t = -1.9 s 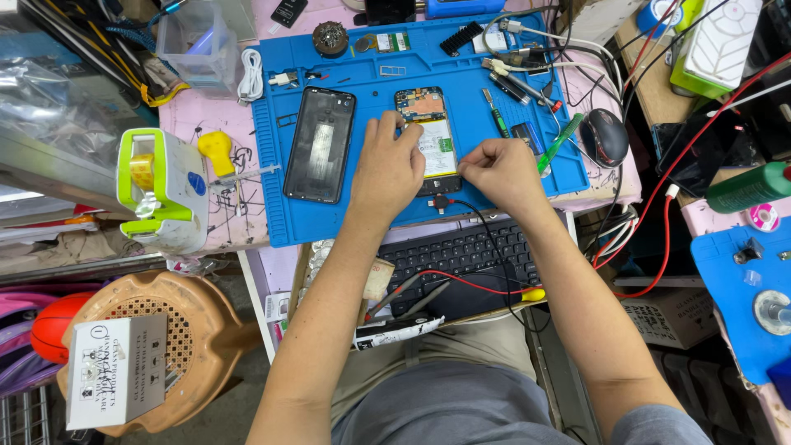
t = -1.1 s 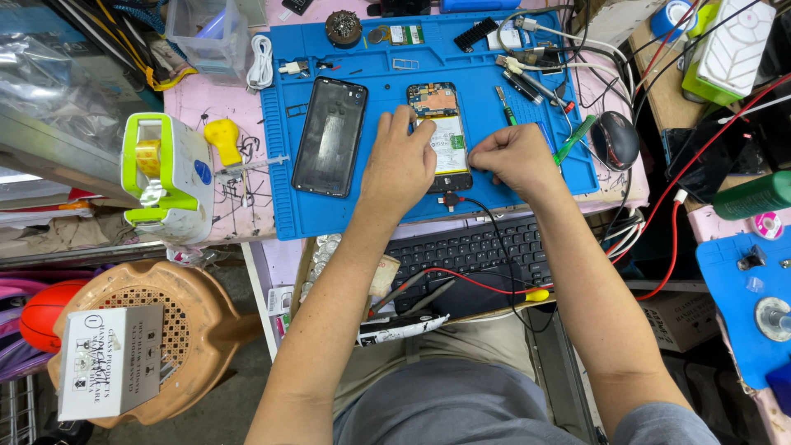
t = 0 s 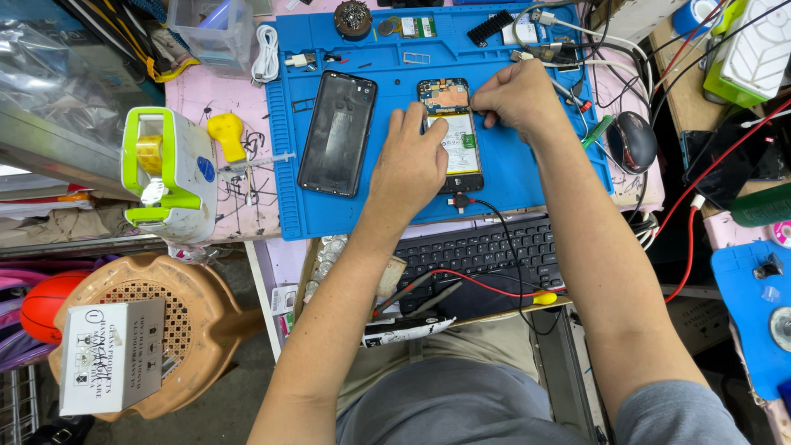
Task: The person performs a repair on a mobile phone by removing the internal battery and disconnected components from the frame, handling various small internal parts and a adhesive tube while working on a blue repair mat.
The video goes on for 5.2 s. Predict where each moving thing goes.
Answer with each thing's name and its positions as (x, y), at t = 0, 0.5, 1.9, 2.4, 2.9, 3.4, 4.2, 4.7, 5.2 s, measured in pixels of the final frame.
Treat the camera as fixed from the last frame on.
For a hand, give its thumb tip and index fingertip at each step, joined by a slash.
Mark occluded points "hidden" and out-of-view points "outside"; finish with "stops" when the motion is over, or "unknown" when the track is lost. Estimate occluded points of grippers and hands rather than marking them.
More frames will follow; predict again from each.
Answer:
left hand: (440, 148)/(442, 129) (438, 149)/(442, 130) (415, 138)/(423, 116) (414, 136)/(422, 113) (424, 148)/(435, 135) (431, 155)/(443, 143) (426, 149)/(435, 140) (421, 143)/(432, 133) (419, 141)/(431, 131)
right hand: (478, 106)/(481, 102) (474, 96)/(475, 98) (484, 80)/(481, 83) stops

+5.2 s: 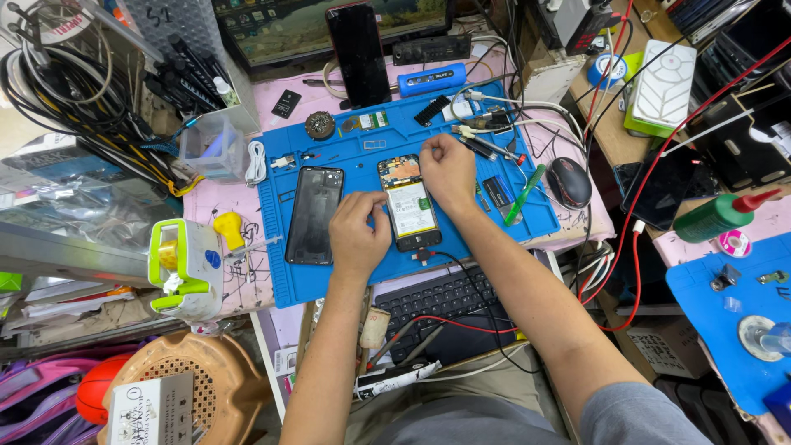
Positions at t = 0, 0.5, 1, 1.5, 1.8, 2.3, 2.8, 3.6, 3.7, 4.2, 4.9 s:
green cleaning brush: (525, 194) (525, 194) (525, 194) (525, 194) (503, 191) (484, 166) (477, 183) (471, 202) stops
thin bent metal tool: hidden hidden hidden (525, 184) (525, 184) hidden hidden (523, 163) (489, 157) (482, 226) (482, 226)
right hand: (426, 149)/(424, 150) (424, 148)/(424, 149) (422, 185)/(421, 178) (455, 241)/(453, 214) (502, 203)/(513, 192) (492, 193)/(499, 186) (482, 196)/(493, 193) (515, 166)/(522, 161) (505, 179)/(510, 169) (494, 164)/(498, 155) (442, 85)/(422, 57)

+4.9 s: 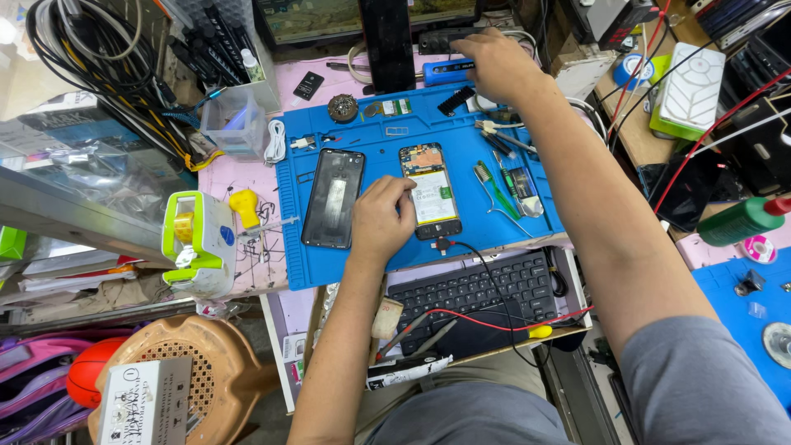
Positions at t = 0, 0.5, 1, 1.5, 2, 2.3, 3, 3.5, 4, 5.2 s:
blue adhesive tube: (452, 70) (482, 43) (468, 32) (474, 43) (488, 50) stops
white USB cable: (502, 87) (502, 87) (502, 87) (502, 87) (502, 87) (505, 86) (562, 22) (542, 49) (589, 46) hidden
white cables with beige USB plugs: (487, 126) (487, 126) (487, 126) (487, 126) (487, 126) (487, 126) (487, 126) (487, 126) (487, 126) (550, 53)
right hand: (473, 73)/(456, 43) (507, 38)/(505, 27) (463, 48)/(472, 21) (474, 58)/(489, 29) (507, 58)/(510, 28) (526, 130)/(518, 111) (595, 39)/(591, 33) (564, 68)/(560, 51) (592, 75)/(590, 60) (598, 88)/(598, 75)

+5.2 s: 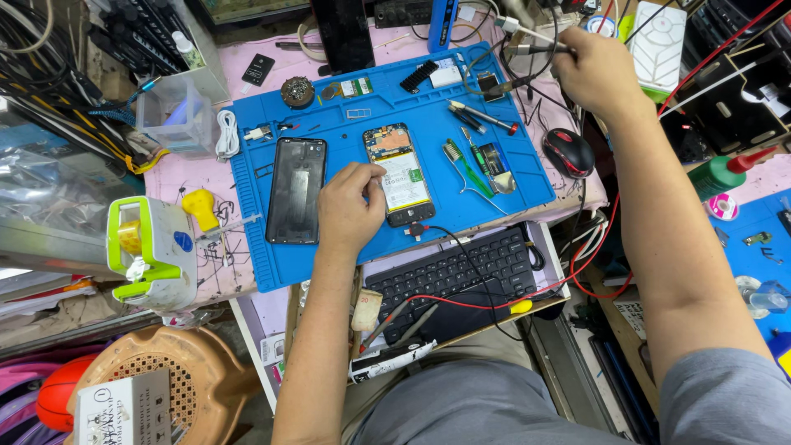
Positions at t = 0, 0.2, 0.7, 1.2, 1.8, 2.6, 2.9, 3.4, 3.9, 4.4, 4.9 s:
white cables with beige USB plugs: (508, 25) (489, 55) (549, 12) (542, 13) (522, 15) hidden hidden hidden hidden hidden hidden
right hand: (559, 59)/(558, 45) (540, 69)/(537, 54) (562, 19)/(558, 8) (563, 52)/(550, 13) (516, 99)/(502, 84) unknown

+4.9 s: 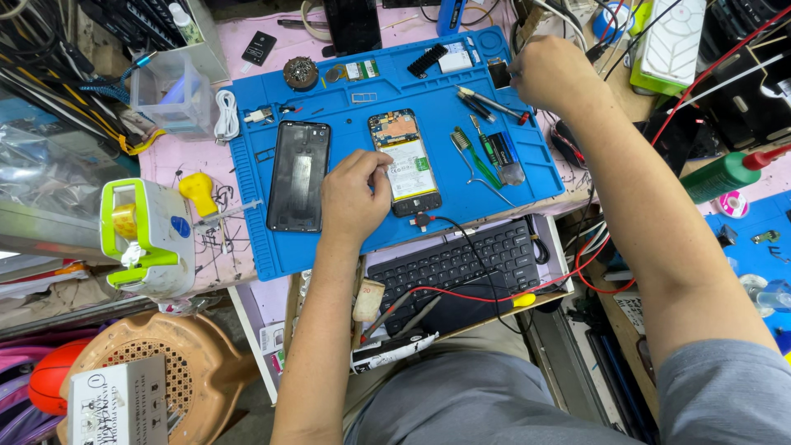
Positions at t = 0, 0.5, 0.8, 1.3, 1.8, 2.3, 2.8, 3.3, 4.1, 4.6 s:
black perforated screw holder: (426, 61) (426, 61) (421, 65) (387, 64) (387, 64) (370, 90) (370, 83) (372, 93) stops
right hand: (520, 84)/(514, 74) (462, 64)/(434, 47) (439, 66)/(421, 55) (429, 58)/(415, 49) (402, 73)/(398, 56) (388, 94)/(378, 77) (388, 88)/(379, 74) (417, 81)/(386, 75) (460, 68)/(452, 56) (427, 78)/(425, 72)

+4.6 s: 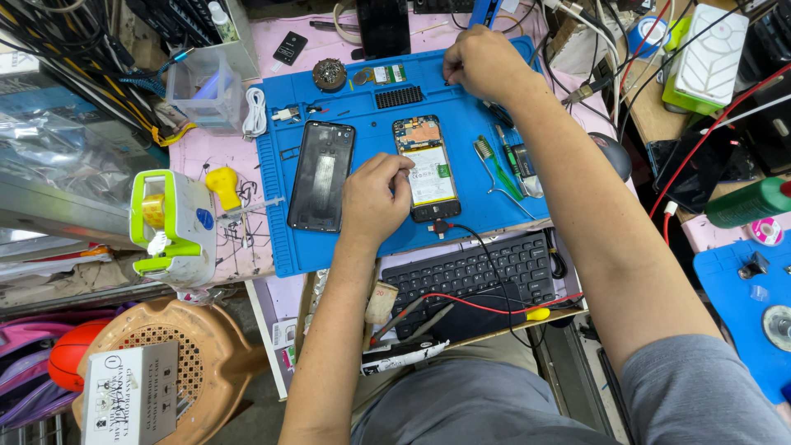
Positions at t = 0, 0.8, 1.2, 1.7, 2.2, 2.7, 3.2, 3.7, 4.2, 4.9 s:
thin amber tape roll: hidden hidden hidden hidden hidden hidden (350, 52) (279, 86) (446, 193) hidden
left hand: (399, 173)/(409, 166) (401, 173)/(409, 167) (402, 176)/(410, 171) (402, 178)/(410, 172) (376, 88)/(377, 81) (362, 81)/(361, 79) (347, 50)/(344, 48) (261, 66)/(261, 68) (440, 195)/(438, 191) (319, 183)/(309, 164)
right hand: (453, 81)/(451, 75) (486, 49)/(484, 45) (475, 179)/(469, 159) (478, 181)/(466, 163) (474, 183)/(460, 160) (473, 181)/(462, 166) (472, 180)/(461, 167) (470, 180)/(459, 168) (444, 208)/(445, 185) (503, 84)/(495, 44)

